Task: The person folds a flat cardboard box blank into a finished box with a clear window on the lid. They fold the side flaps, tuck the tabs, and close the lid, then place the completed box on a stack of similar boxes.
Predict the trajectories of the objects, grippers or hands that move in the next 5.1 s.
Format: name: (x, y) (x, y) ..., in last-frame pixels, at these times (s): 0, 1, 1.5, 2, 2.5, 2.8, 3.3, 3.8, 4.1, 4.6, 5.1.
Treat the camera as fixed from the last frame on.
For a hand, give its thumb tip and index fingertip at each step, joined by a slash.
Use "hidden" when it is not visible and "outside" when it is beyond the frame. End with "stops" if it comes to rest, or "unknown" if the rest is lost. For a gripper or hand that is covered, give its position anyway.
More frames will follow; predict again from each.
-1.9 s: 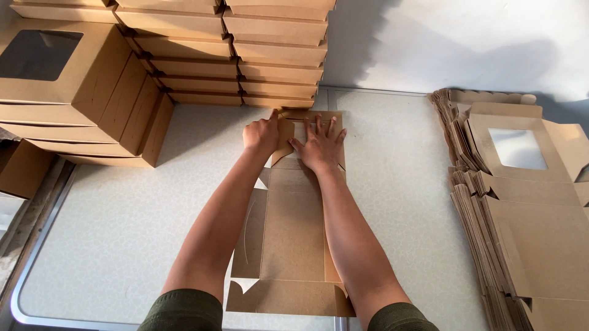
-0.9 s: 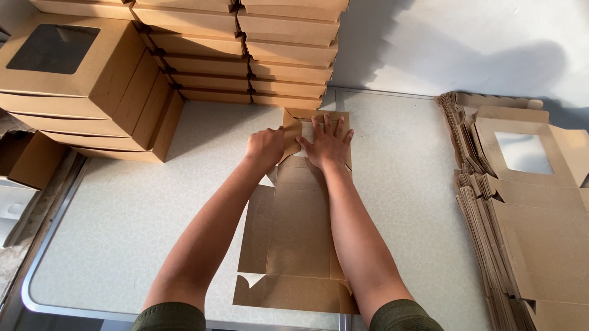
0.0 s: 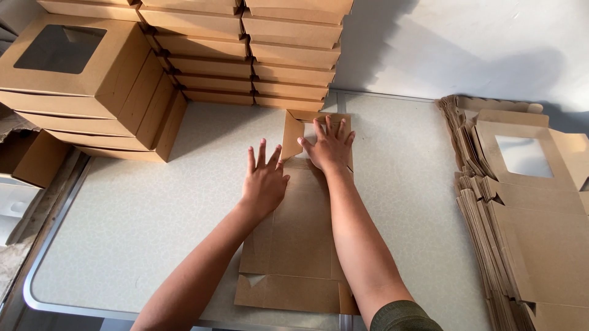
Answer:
left hand: (290, 177)/(282, 164) (280, 181)/(285, 171) (281, 181)/(281, 176) (277, 172)/(276, 172) (278, 183)/(277, 180) (275, 169)/(273, 169) (276, 168)/(276, 168) (279, 176)/(279, 173) (283, 190)/(267, 177) (281, 178)/(285, 179) (286, 206)/(281, 198)
right hand: (301, 138)/(315, 121) (300, 139)/(312, 118) (291, 155)/(294, 135) (291, 174)/(294, 135) stops

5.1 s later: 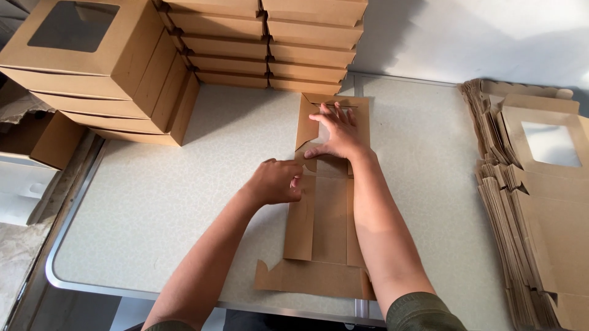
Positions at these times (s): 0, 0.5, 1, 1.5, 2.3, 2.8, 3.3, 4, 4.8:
left hand: (300, 192)/(295, 184) (301, 193)/(298, 177) (297, 187)/(297, 181) (292, 175)/(290, 175) (290, 186)/(293, 184) (288, 213)/(286, 208) (289, 252)/(287, 236) (293, 279)/(304, 231) (285, 256)/(296, 229)
right hand: (302, 158)/(309, 117) (310, 172)/(314, 144) (307, 199)/(309, 168) (307, 188)/(307, 168) (305, 196)/(307, 167) (302, 199)/(307, 168) (304, 199)/(308, 170) (306, 197)/(310, 168) (300, 289)/(292, 203)

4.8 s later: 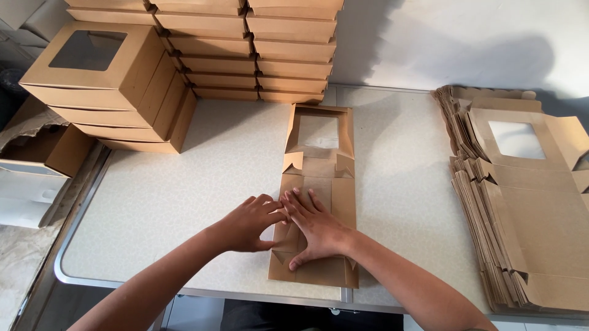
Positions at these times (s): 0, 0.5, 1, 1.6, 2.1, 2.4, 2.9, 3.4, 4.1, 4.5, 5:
brown cardboard box with clear window: (318, 188) (317, 189) (317, 189) (318, 190) (322, 187) (318, 186) (321, 189) (323, 189) (323, 186) (324, 186) (330, 189)
left hand: (273, 247)/(284, 222) (273, 258)/(286, 223) (268, 278)/(290, 218) (328, 225)/(316, 218) (348, 225)/(333, 224) (344, 226)/(332, 223) (353, 226)/(341, 235) (355, 225)/(345, 234) (345, 211)/(344, 226) (339, 212)/(345, 225) (315, 211)/(309, 216)
right hand: (287, 275)/(279, 197) (286, 276)/(279, 201) (287, 273)/(282, 196) (351, 189)/(350, 197) (352, 206)/(364, 217) (348, 261)/(366, 250) (353, 265)/(371, 268) (361, 240)/(373, 257) (356, 233)/(351, 212) (353, 237)/(352, 226) (360, 224)/(363, 226)

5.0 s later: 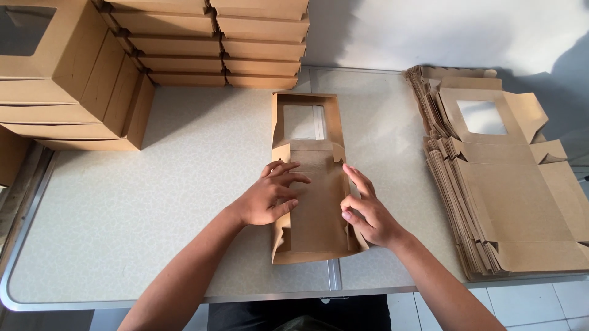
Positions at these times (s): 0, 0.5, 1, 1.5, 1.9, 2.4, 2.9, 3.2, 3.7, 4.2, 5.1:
brown cardboard box with clear window: (311, 179) (311, 178) (310, 174) (309, 172) (309, 171) (309, 171) (309, 172) (308, 172) (306, 172) (288, 175) (287, 175)
left hand: (297, 203)/(290, 209) (293, 196)/(281, 204) (291, 186)/(283, 197) (289, 182)/(285, 196) (289, 180)/(286, 194) (291, 184)/(286, 197) (282, 183)/(279, 198) (294, 203)/(285, 207) (297, 225)/(276, 227) (288, 229)/(268, 217) (323, 257)/(319, 232)
right hand: (343, 213)/(345, 215) (346, 217)/(353, 224) (343, 204)/(355, 210) (280, 228)/(295, 244) (292, 231)/(302, 252) (282, 224)/(296, 242) (269, 244)/(281, 227) (294, 220)/(301, 211) (358, 153)/(353, 145) (333, 172)/(322, 137) (329, 166)/(319, 155)

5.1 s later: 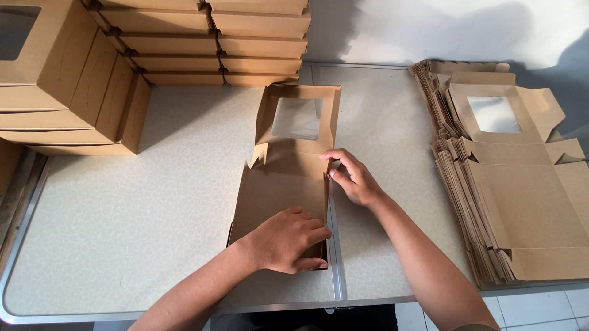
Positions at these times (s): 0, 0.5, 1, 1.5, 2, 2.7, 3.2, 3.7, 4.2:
left hand: (328, 268)/(323, 240) (304, 211)/(301, 187) (268, 167)/(259, 149) (252, 163)/(244, 159) (245, 166)/(243, 159) (311, 243)/(322, 212) (312, 242)/(323, 206) (311, 244)/(323, 205) (314, 240)/(326, 199)
right hand: (333, 169)/(322, 159) (322, 182)/(325, 160) (323, 182)/(323, 160) (322, 181)/(323, 159) (332, 172)/(322, 164) (329, 173)/(322, 167) (326, 182)/(319, 178) (326, 182)/(319, 180) (330, 182)/(322, 191)

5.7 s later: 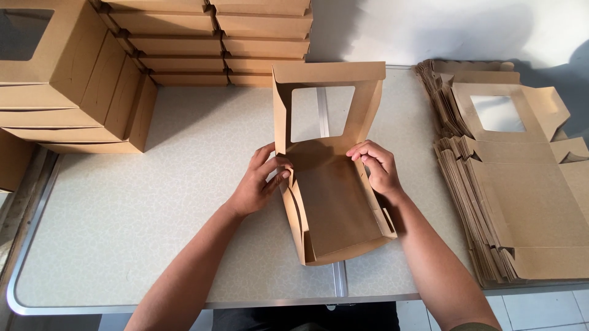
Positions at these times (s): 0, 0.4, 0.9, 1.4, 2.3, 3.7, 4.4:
brown cardboard box with clear window: (327, 175) (328, 178) (329, 177) (315, 167) (299, 127) (310, 127) (305, 127)
left hand: (289, 175)/(290, 169) (294, 180)/(298, 179) (287, 175)/(291, 174) (282, 168)/(284, 166) (276, 160)/(279, 158) (286, 173)/(292, 168) (280, 171)/(284, 168)
right hand: (363, 156)/(354, 163) (361, 161)/(353, 164) (360, 163)/(359, 164) (298, 239)/(299, 196) (305, 183)/(301, 175) (306, 179)/(305, 178) (324, 169)/(319, 168)

